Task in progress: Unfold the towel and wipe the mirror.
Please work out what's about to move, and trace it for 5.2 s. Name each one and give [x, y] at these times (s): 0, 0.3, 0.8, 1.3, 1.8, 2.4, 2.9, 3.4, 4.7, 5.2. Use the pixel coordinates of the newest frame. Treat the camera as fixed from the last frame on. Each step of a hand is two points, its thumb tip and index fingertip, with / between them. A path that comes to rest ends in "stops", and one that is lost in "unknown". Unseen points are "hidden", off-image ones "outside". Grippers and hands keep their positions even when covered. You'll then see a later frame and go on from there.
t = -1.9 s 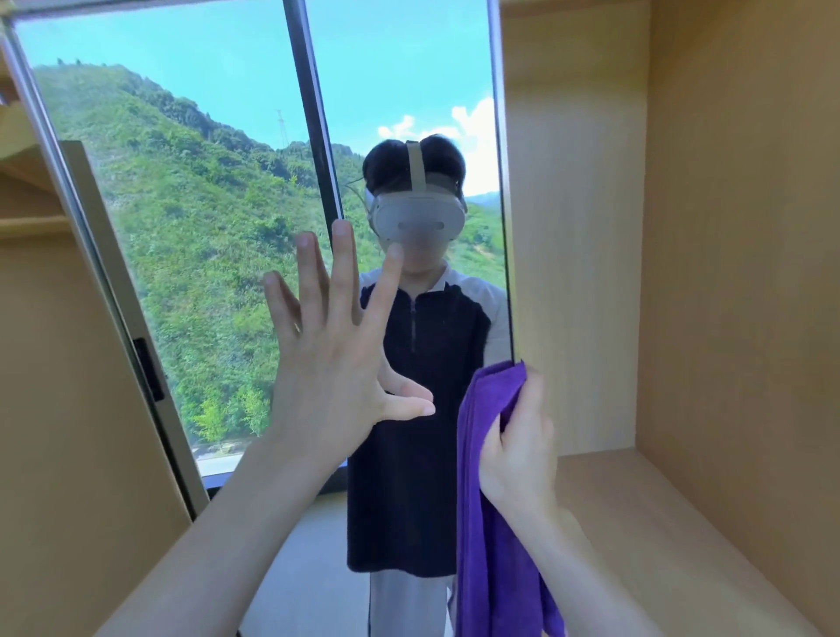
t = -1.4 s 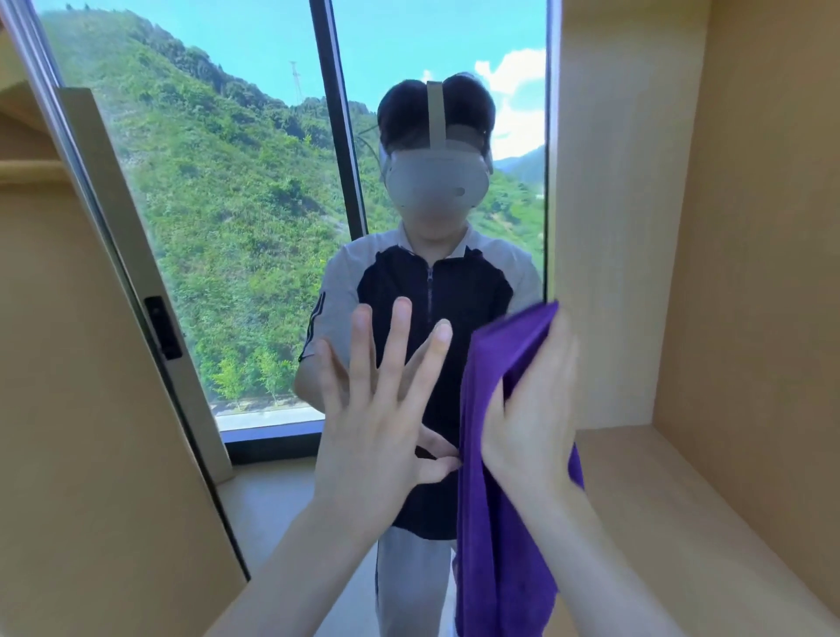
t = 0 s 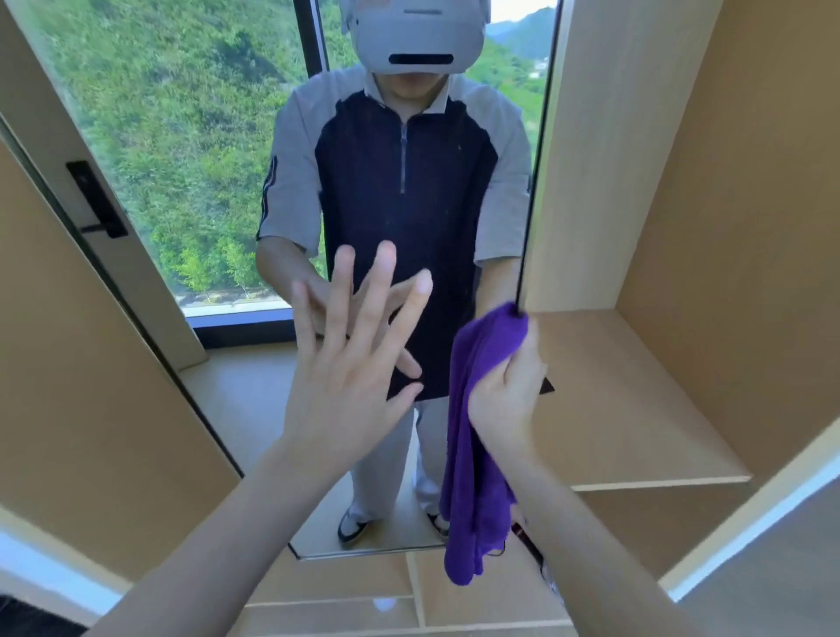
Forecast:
purple towel: [475, 440] [471, 453] [466, 477] [463, 495] [470, 429] [483, 508] [490, 473] [450, 501] [468, 539] [462, 562]
full-length framed mirror: [335, 250] [339, 266] [346, 298] [344, 305] [350, 309] [355, 314] [350, 304] [349, 299] [364, 326] [363, 332]
left hand: [408, 373]/[413, 271] [405, 395]/[415, 310] [398, 399]/[417, 312] [397, 397]/[414, 312] [399, 395]/[416, 311] [402, 400]/[415, 312] [407, 399]/[411, 309] [407, 398]/[414, 311] [410, 405]/[406, 318] unknown
right hand: [507, 348]/[490, 326] [501, 371]/[486, 346] [497, 411]/[486, 401] [455, 466]/[481, 464] [501, 357]/[483, 357] [499, 483]/[495, 474] [507, 408]/[510, 420] [448, 456]/[478, 437] [477, 526]/[483, 501] [480, 535]/[488, 531]

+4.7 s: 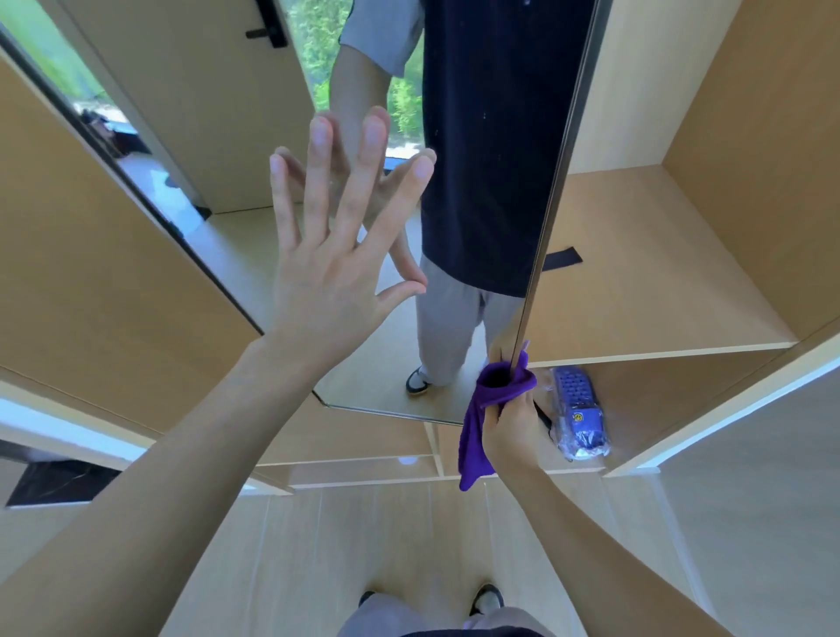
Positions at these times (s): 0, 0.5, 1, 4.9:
purple towel: [486, 410] [479, 429] [487, 409] hidden
full-length framed mirror: [354, 171] [349, 181] [345, 189] [268, 288]
right hand: [495, 398]/[501, 375] [497, 406]/[505, 402] [502, 403]/[489, 404] unknown

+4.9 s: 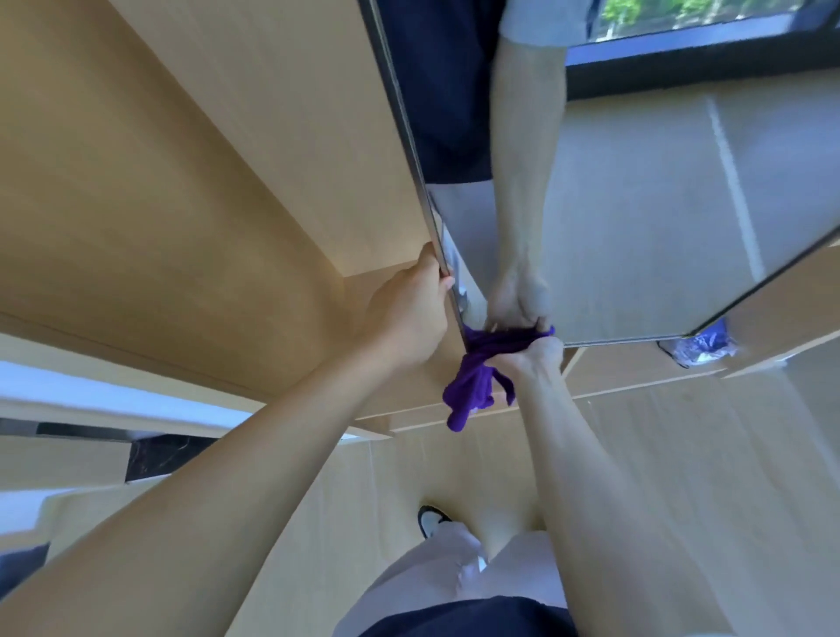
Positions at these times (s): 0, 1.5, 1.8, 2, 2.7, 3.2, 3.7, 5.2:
purple towel: hidden [464, 305] [458, 300] [463, 290] [473, 268] [455, 216] [436, 119] hidden
full-length framed mirror: [604, 164] [605, 72] [605, 72] [605, 72] [605, 72] [605, 72] outside hidden
left hand: [443, 276]/[439, 276] [444, 336]/[441, 312] [450, 336]/[440, 289] [434, 284]/[456, 282] [462, 233]/[473, 231] [455, 161]/[437, 138] [421, 17]/outside unknown

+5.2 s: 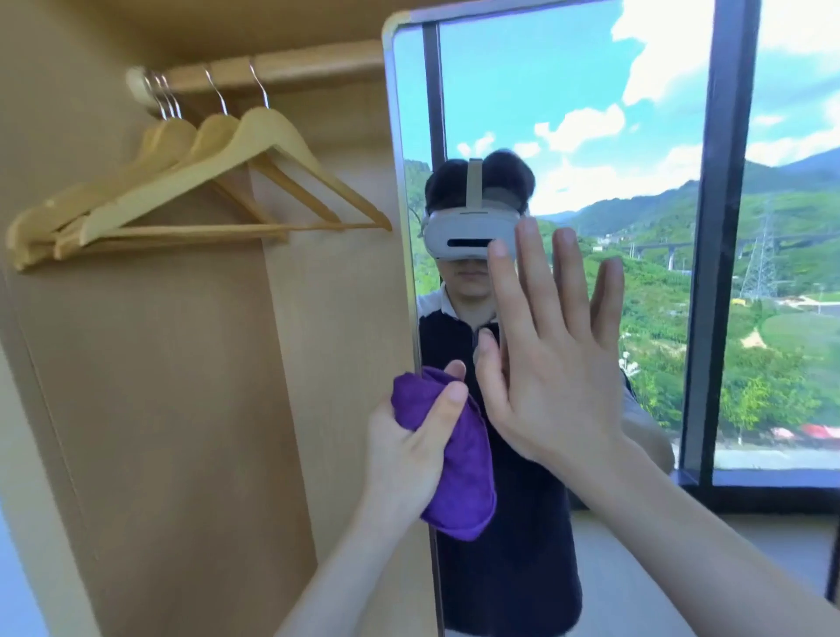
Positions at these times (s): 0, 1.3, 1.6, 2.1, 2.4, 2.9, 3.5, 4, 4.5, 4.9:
purple towel: [453, 453] [421, 109] [409, 143] [576, 67] [505, 69] [571, 35] [563, 17] [334, 24] [476, 166] [506, 191]
full-length framed mirror: [617, 341] [651, 202] [660, 177] [712, 111] [693, 134] [714, 141] stops
left hand: [457, 392]/[461, 377] outside/[421, 60] outside/[465, 27] outside/[594, 28] outside/[524, 18] outside outside outside outside [488, 4]/outside
right hand: [495, 326]/[516, 240] [560, 107]/[576, 4] [587, 73]/outside [714, 34]/outside [674, 70]/outside [632, 9]/outside outside outside outside [538, 0]/[509, 18]

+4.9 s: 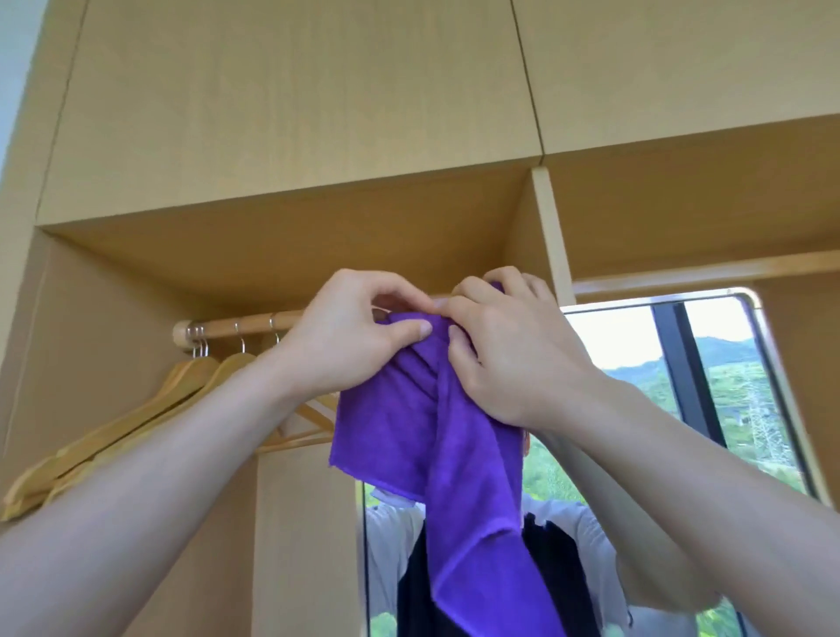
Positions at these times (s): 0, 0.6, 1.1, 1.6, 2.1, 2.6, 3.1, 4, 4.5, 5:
purple towel: [446, 453] [689, 471] [526, 491] [658, 498] [578, 543] [434, 593] [476, 553] [453, 589] [698, 567] [678, 617]
full-length framed mirror: [584, 479] [589, 497] [598, 500] [574, 552] [535, 548] [496, 563] [471, 548] [537, 589] [653, 579] [682, 600]
left hand: [421, 320]/[430, 308] [477, 324]/[430, 341] [456, 345]/[435, 343] [437, 341]/[440, 334] [342, 367]/[396, 321] [349, 352]/[402, 329] [339, 366]/[396, 318] [357, 385]/[399, 333] [476, 377]/[412, 314] [491, 403]/[492, 291]
right hand: [453, 326]/[442, 321] [673, 306]/[651, 297] [560, 348]/[539, 317] [642, 340]/[637, 305] [589, 404]/[576, 356] [429, 479]/[393, 411] [489, 418]/[464, 344] [438, 433]/[418, 365] [688, 412]/[643, 328] [609, 423]/[558, 367]

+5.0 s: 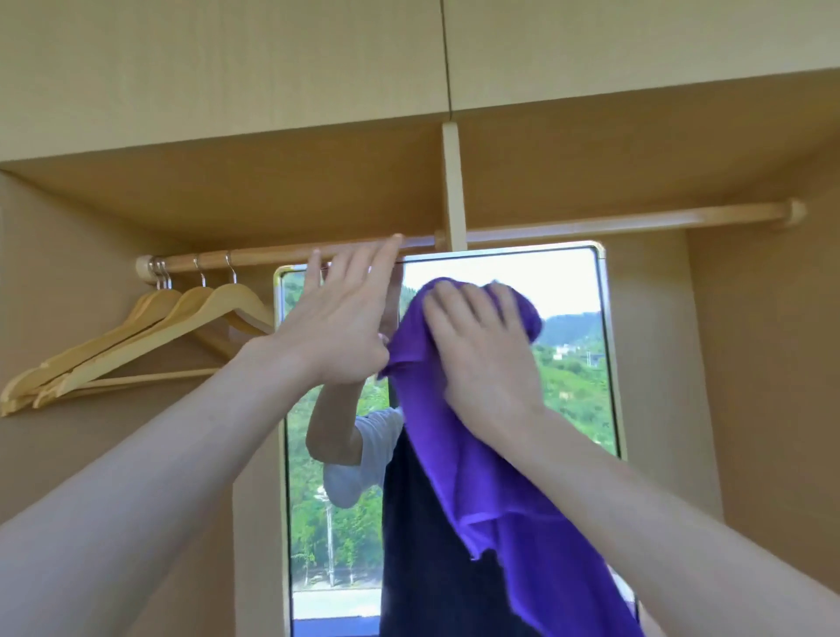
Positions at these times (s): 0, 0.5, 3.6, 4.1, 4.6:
purple towel: [492, 473] [547, 459] outside outside outside
full-length framed mirror: [453, 447] [444, 441] hidden hidden [475, 574]
left hand: [388, 329]/[393, 238] [446, 342]/[423, 242] unknown
right hand: [464, 344]/[444, 302] [566, 346]/[559, 269] [353, 631]/[334, 566] [520, 631]/[496, 554] outside/[458, 612]

